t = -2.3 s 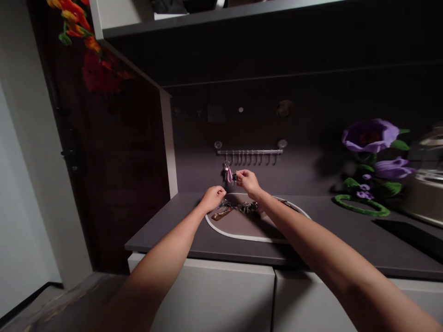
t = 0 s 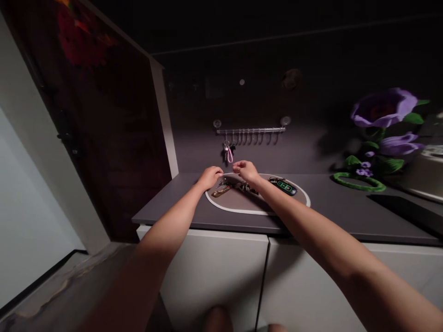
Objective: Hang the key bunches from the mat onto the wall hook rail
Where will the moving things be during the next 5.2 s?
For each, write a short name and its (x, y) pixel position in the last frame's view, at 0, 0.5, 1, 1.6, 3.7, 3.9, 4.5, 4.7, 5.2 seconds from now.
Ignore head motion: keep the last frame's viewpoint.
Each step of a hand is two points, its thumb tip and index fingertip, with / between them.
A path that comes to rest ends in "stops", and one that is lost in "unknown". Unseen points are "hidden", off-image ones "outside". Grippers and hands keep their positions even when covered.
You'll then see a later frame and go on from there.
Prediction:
silver key bunch: (223, 184) (223, 184) (226, 184) (227, 181) (241, 150) stops
right hand: (234, 168)/(233, 168) (232, 183)/(229, 183) (232, 182)/(229, 182) (230, 177)/(228, 176) (241, 143)/(243, 146) (241, 140)/(243, 143) (241, 141)/(242, 142) (240, 142)/(241, 143) (240, 150)/(241, 147)

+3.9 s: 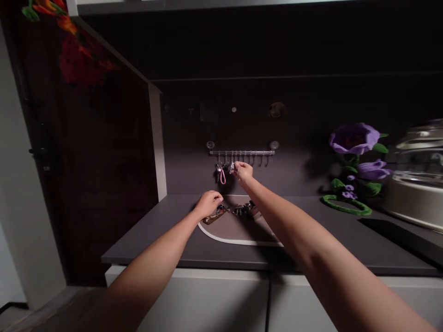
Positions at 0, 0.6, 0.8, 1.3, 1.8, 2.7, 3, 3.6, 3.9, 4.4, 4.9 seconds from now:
small dark key bunch: (226, 207) (226, 207) (226, 207) (226, 207) (226, 207) (226, 207) (222, 208) (220, 204) (220, 199) (222, 199) (224, 197)
left hand: (221, 199)/(223, 201) (221, 199)/(223, 202) (220, 199)/(222, 202) (220, 198)/(222, 202) (219, 198)/(222, 200) (221, 206)/(221, 207) (218, 203)/(219, 208) (218, 194)/(217, 200) (218, 190)/(218, 195) (219, 191)/(218, 194) (223, 193)/(222, 197)
right hand: (233, 161)/(235, 164) (233, 162)/(234, 163) (232, 163)/(233, 165) (232, 171)/(233, 168) (232, 184)/(232, 180) (229, 206)/(226, 205) (229, 206)/(226, 205) (224, 203)/(223, 202) (222, 199)/(221, 197) (224, 195)/(223, 196) (227, 192)/(227, 193)

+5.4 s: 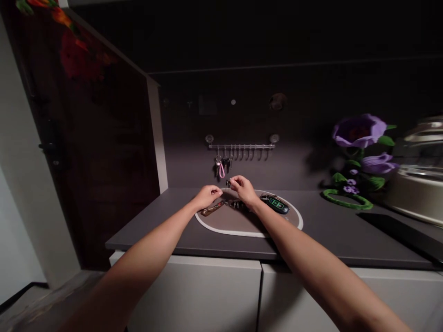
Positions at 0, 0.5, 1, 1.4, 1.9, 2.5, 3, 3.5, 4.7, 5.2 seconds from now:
small dark key bunch: (229, 184) (235, 166) (235, 158) (234, 160) stops
key bunch with brown strap: (211, 209) (211, 209) (211, 209) (211, 209) (211, 209) (211, 209) (211, 209) (211, 209) (211, 209) (232, 201)
left hand: (222, 193)/(223, 195) (221, 194)/(223, 198) (221, 195)/(223, 198) (222, 195)/(223, 198) (221, 195)/(223, 199) (221, 195)/(223, 198) (223, 198)/(225, 199) (226, 201)/(226, 202) (225, 198)/(225, 201) (229, 192)/(230, 193)
right hand: (230, 180)/(231, 182) (237, 161)/(238, 165) (237, 153)/(235, 156) (237, 154)/(235, 155) (237, 157)/(237, 159) (236, 159)/(236, 159) (236, 168)/(237, 166) (239, 193)/(236, 192) (235, 199)/(233, 199) (235, 196)/(233, 198)

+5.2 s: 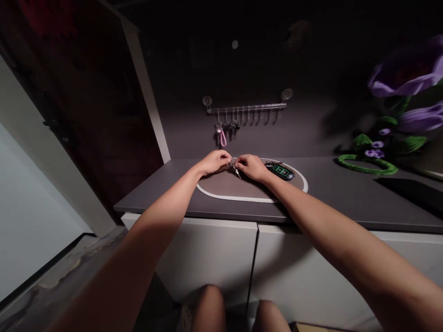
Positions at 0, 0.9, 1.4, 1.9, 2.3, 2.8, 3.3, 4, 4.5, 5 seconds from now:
key bunch with brown strap: (232, 168) (227, 162) (230, 162) (240, 155) (244, 140) (240, 133) (240, 134) stops
left hand: (231, 160)/(232, 161) (232, 149)/(231, 149) (235, 153)/(234, 150) (234, 154)/(237, 156) (231, 156)/(234, 160) (232, 156)/(234, 160) (232, 156)/(234, 161) (231, 157)/(234, 162) (231, 158)/(234, 162) (232, 164)/(236, 163)
right hand: (238, 164)/(235, 166) (236, 153)/(238, 153) (241, 146)/(242, 148) (249, 140)/(251, 144) (250, 124)/(252, 129) (247, 118)/(247, 120) (248, 122)/(246, 124) (246, 125)/(248, 125) unknown

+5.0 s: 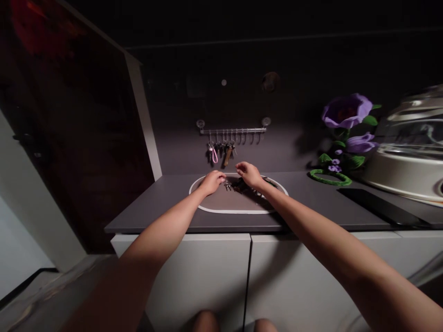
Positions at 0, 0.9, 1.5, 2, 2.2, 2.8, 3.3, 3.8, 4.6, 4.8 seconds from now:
small silver key bunch: (228, 186) (228, 186) (227, 183) (226, 180) (227, 179) (228, 178) (232, 176) (239, 157) (237, 148) (237, 149)
left hand: (223, 179)/(226, 178) (222, 183)/(223, 185) (223, 176)/(224, 178) (225, 171)/(223, 173) (225, 170)/(224, 172) (227, 170)/(225, 172) (231, 172)/(229, 171) (229, 176)/(231, 182) stops
right hand: (237, 170)/(234, 168) (233, 181)/(230, 181) (232, 179)/(230, 180) (230, 175)/(228, 175) (230, 175)/(228, 174) (230, 172)/(230, 174) (234, 169)/(235, 170) (240, 150)/(242, 153) (239, 138)/(239, 139) (239, 141)/(239, 142)

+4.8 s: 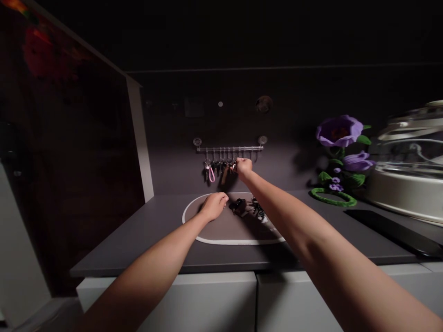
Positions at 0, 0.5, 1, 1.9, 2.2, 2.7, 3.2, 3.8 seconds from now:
left hand: (227, 198)/(228, 205) (227, 198)/(228, 204) (226, 197)/(228, 203) (231, 194)/(233, 194) (235, 196)/(237, 196) (235, 201)/(237, 204) (236, 204)/(237, 206) (234, 198)/(234, 200)

